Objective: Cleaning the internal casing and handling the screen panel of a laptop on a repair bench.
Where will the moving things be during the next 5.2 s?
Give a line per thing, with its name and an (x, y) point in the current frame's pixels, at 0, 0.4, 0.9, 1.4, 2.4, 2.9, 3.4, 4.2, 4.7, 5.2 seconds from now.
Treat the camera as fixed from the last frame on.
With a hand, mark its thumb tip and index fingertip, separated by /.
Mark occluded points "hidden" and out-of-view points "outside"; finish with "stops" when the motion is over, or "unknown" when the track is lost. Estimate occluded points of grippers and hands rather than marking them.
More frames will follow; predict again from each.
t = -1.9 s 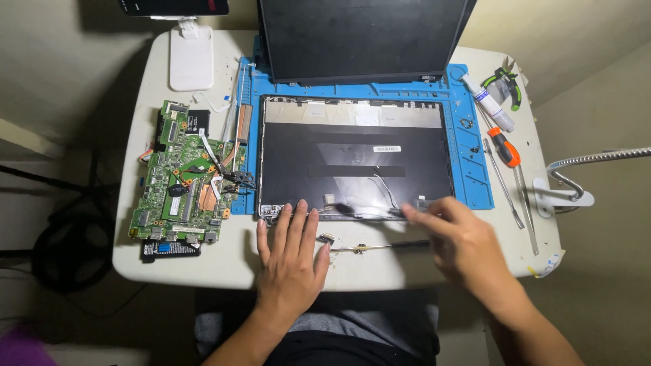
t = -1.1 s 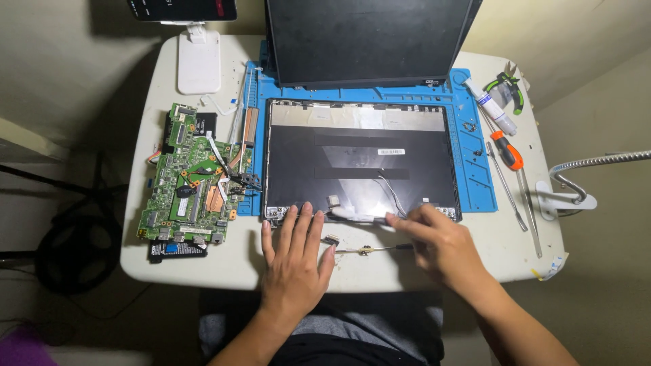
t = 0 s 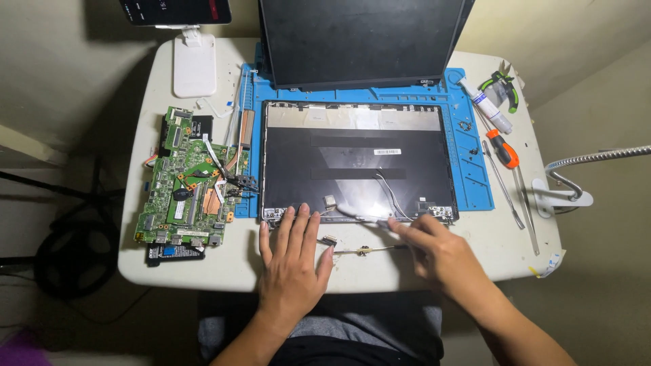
white and black toothbrush: (387, 224) (414, 191) (430, 158) (398, 157) (442, 149) (467, 176) (436, 155) (456, 146) (445, 181) (430, 160)
right hand: (412, 247)/(391, 220) (450, 232)/(421, 191) (456, 180)/(434, 154) (421, 174)/(402, 154) (463, 175)/(449, 147) (488, 194)/(471, 174) (454, 167)/(431, 150) (479, 177)/(458, 146) (468, 210)/(448, 179) (450, 188)/(432, 157)

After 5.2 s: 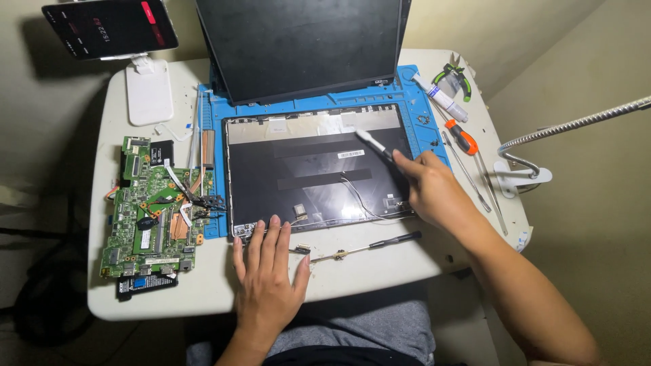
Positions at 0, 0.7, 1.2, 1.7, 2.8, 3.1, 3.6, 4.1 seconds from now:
white and black toothbrush: (392, 157) (382, 152) (403, 175) (408, 198) (467, 199) (471, 204) stops
left hand: (308, 260)/(288, 225) (307, 258)/(288, 225) (308, 259)/(288, 225) (308, 259)/(288, 226) (308, 259)/(287, 223) (303, 263)/(289, 233) (304, 261)/(295, 243) (303, 261)/(296, 242)
right hand: (417, 182)/(396, 153) (411, 180)/(387, 152) (439, 203)/(410, 174) (450, 232)/(420, 198) (475, 222)/(480, 200) (435, 229)/(434, 219) (440, 236)/(427, 222) (437, 231)/(423, 224)

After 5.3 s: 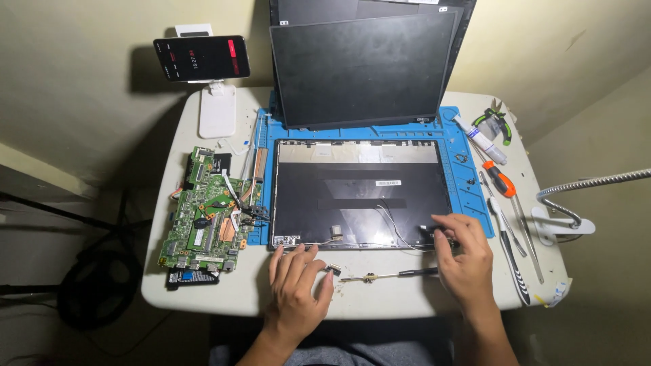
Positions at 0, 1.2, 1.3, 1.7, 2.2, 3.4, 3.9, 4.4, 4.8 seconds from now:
laptop LCD screen panel: (363, 71) (363, 71) (360, 71) (360, 81) (361, 90) hidden hidden (109, 268) (81, 291)
slim dark-handled precision screwdriver: (397, 274) (397, 274) (397, 274) (397, 274) (397, 274) (398, 277) (450, 282) (346, 298) (306, 281)
right hand: (440, 232)/(433, 219) (430, 86)/(449, 87) (427, 87)/(448, 90) (432, 87)/(443, 99) (440, 89)/(441, 86) (426, 281)/(414, 272) (484, 298)/(466, 280) (384, 301)/(361, 289) (341, 283)/(322, 268)

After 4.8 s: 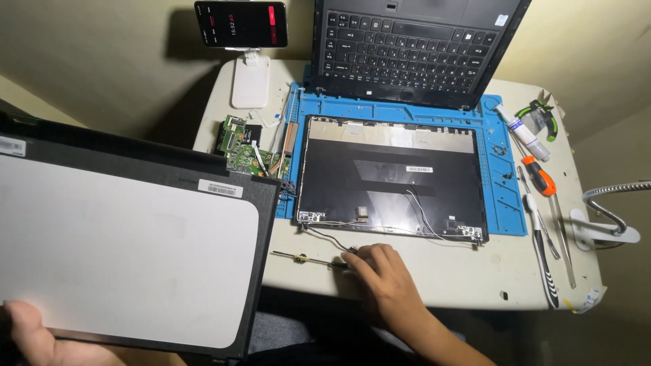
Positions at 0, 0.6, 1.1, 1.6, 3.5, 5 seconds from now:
laptop LCD screen panel: (117, 249) (136, 240) (152, 228) (133, 233) (190, 206) (323, 232)
black laptop lid casing: (392, 177) (389, 175) (386, 177) (396, 182) (447, 229) (438, 206)
black display cable with connector: (348, 249) (348, 249) (348, 249) (348, 249) (348, 249) (386, 176)
left hand: (16, 304)/(23, 259) (58, 283)/(76, 239) (93, 277)/(99, 235) (79, 284)/(83, 243) (131, 240)/(147, 214) (274, 173)/(260, 166)
right hand: (363, 269)/(346, 252) (473, 183)/(490, 193) (474, 180)/(491, 207) (493, 188)/(484, 194) (462, 312)/(488, 302) (390, 171)/(394, 174)

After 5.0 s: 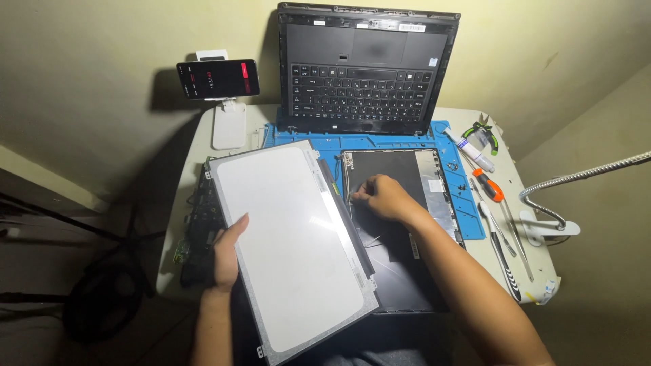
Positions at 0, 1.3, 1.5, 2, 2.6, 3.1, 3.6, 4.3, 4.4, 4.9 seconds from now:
laptop LCD screen panel: (293, 249) (313, 240) (313, 234) (315, 238) (316, 239) (317, 238) (321, 241) (319, 239) (319, 240) (316, 234)
black display cable with connector: (350, 197) (355, 185) (355, 180) (355, 184) stops
left hand: (244, 200)/(233, 196) (286, 199)/(266, 207) (284, 189)/(254, 205) (281, 203)/(277, 219) (282, 205)/(280, 224) (283, 203)/(283, 221) (287, 205)/(280, 222) (286, 208)/(281, 224) stops
right hand: (355, 193)/(359, 196) (358, 181)/(363, 182) (359, 182)/(361, 177) (360, 178)/(360, 180) (360, 183)/(361, 183) (359, 183)/(361, 180) stops

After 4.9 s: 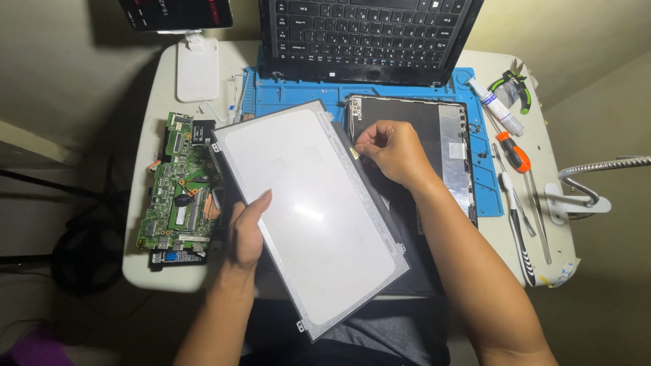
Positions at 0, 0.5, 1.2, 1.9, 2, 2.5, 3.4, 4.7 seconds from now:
right hand: (359, 148)/(361, 144) (358, 149)/(360, 145) (359, 150)/(359, 146) (364, 153)/(363, 156) (365, 152)/(363, 156) (363, 148)/(365, 146) (362, 144)/(366, 157) (358, 145)/(362, 155)

